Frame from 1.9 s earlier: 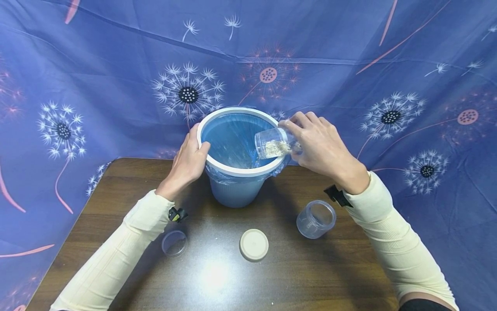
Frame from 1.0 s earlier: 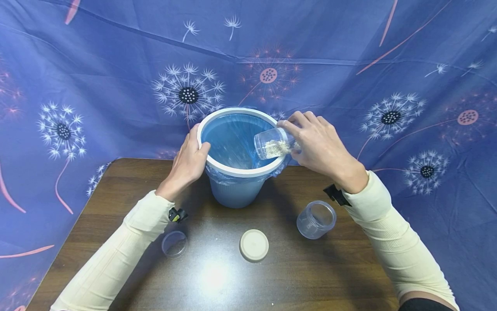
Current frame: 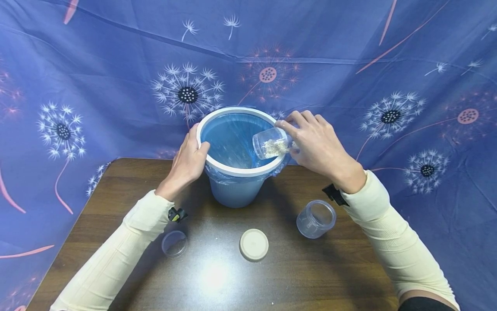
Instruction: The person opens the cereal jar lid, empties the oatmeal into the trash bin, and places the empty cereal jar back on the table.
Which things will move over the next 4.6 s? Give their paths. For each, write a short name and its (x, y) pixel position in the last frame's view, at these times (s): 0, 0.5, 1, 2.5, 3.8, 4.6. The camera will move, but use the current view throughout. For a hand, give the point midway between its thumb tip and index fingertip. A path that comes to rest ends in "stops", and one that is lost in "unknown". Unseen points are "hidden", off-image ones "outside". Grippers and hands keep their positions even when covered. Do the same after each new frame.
right hand: (290, 135) (288, 135) (288, 136) (287, 135) (284, 130) (279, 128)

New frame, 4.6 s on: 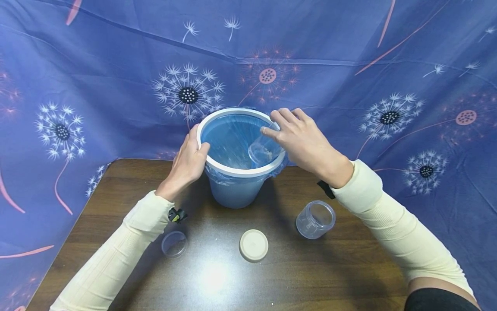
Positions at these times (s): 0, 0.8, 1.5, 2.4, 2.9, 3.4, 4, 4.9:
clear plastic cereal jar: (268, 145) (267, 145) (260, 137) (273, 132) (283, 142) (288, 151) (295, 160) (271, 186)
left hand: (205, 131) (205, 131) (205, 131) (206, 131) (202, 133) (192, 150) (180, 169) (183, 203)
right hand: (279, 128) (273, 130) (273, 125) (284, 131) (291, 143) (294, 153) (295, 162) (267, 193)

